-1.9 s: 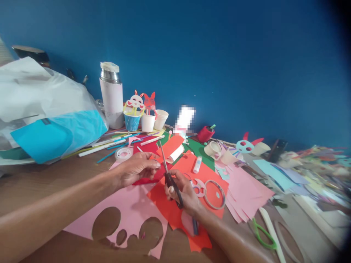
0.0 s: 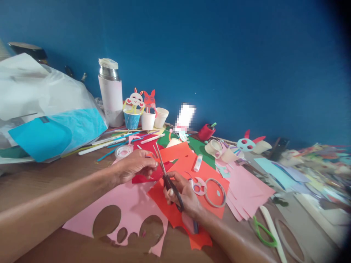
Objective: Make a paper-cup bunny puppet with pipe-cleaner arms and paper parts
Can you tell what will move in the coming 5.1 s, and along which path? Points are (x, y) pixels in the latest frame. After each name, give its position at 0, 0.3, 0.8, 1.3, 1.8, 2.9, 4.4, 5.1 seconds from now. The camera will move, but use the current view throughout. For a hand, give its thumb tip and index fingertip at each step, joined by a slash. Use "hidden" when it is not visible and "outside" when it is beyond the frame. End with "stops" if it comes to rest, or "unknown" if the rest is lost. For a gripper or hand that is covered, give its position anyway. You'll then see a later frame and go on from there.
orange paper strip: (175, 151) (182, 147) (179, 150) (180, 156) (180, 161) (176, 170) (175, 175) (175, 175)
left hand: (160, 164)/(156, 166) (162, 160)/(160, 159) (162, 160)/(158, 163) (161, 162)/(157, 165) (160, 162)/(157, 165) (159, 165)/(154, 168) stops
right hand: (168, 190)/(165, 180) (173, 185)/(169, 177) (169, 188)/(165, 178) (169, 190)/(165, 179) (170, 192)/(165, 181) (168, 192)/(164, 181) (170, 192)/(167, 193) (170, 193)/(171, 201)

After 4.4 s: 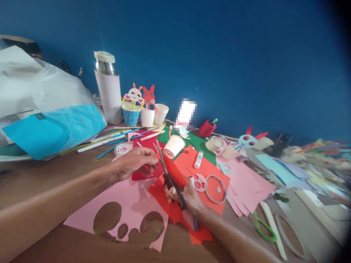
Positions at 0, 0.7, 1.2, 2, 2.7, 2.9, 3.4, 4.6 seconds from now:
orange paper strip: (175, 172) (175, 172) (176, 172) (181, 166) hidden hidden hidden hidden
left hand: (161, 161)/(154, 163) (160, 163)/(155, 164) (160, 163)/(156, 164) (159, 157)/(153, 161) (157, 162)/(153, 164) (158, 159)/(153, 161) (156, 156)/(151, 157) (162, 157)/(157, 161)
right hand: (171, 189)/(168, 190) (170, 191)/(171, 198) (170, 188)/(171, 197) (181, 176)/(167, 173) (168, 190)/(166, 179) (169, 188)/(166, 178) (170, 188)/(166, 179) (172, 189)/(165, 178)

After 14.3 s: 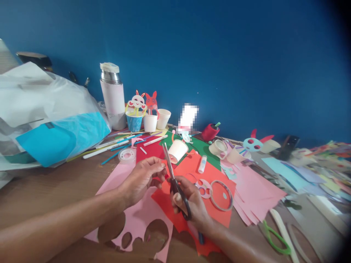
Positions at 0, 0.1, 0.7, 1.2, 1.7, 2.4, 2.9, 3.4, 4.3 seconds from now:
black-handled scissors: (173, 179) (175, 178) (182, 169) (185, 168) (188, 169) (176, 179) (176, 182) stops
small orange paper cutout: (165, 163) (163, 162) (167, 187) (172, 186) (174, 184) (164, 165) (162, 167) stops
left hand: (165, 166)/(163, 169) (164, 165)/(161, 168) (165, 192)/(165, 190) (174, 188)/(171, 189) (177, 184)/(174, 188) (164, 170)/(161, 170) (161, 171)/(161, 169) stops
right hand: (174, 193)/(169, 182) (176, 191)/(171, 180) (174, 192)/(178, 171) (175, 186)/(180, 172) (178, 182)/(183, 172) (177, 194)/(173, 183) (183, 199)/(173, 187) (178, 199)/(173, 187) (176, 198)/(172, 186)

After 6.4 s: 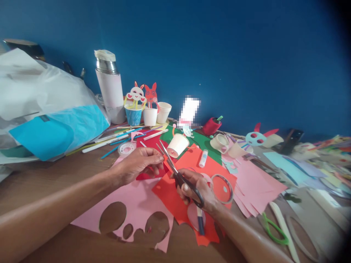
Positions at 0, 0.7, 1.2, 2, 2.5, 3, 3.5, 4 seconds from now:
black-handled scissors: (177, 174) (177, 173) (176, 173) (172, 164) (167, 169) (163, 173) (165, 176) (162, 172)
small orange paper cutout: (163, 156) (165, 159) (165, 159) (163, 157) (162, 158) (165, 166) (165, 167) (171, 175)
left hand: (164, 158)/(160, 162) (166, 160)/(161, 164) (166, 160)/(162, 165) (163, 158)/(161, 162) (163, 159)/(160, 166) (167, 165)/(163, 172) (168, 166)/(162, 169) (172, 177)/(168, 181)
right hand: (182, 186)/(172, 179) (182, 186)/(173, 180) (180, 182)/(172, 178) (180, 176)/(174, 162) (175, 182)/(172, 172) (171, 183)/(169, 177) (170, 185)/(171, 182) (176, 173)/(172, 172)

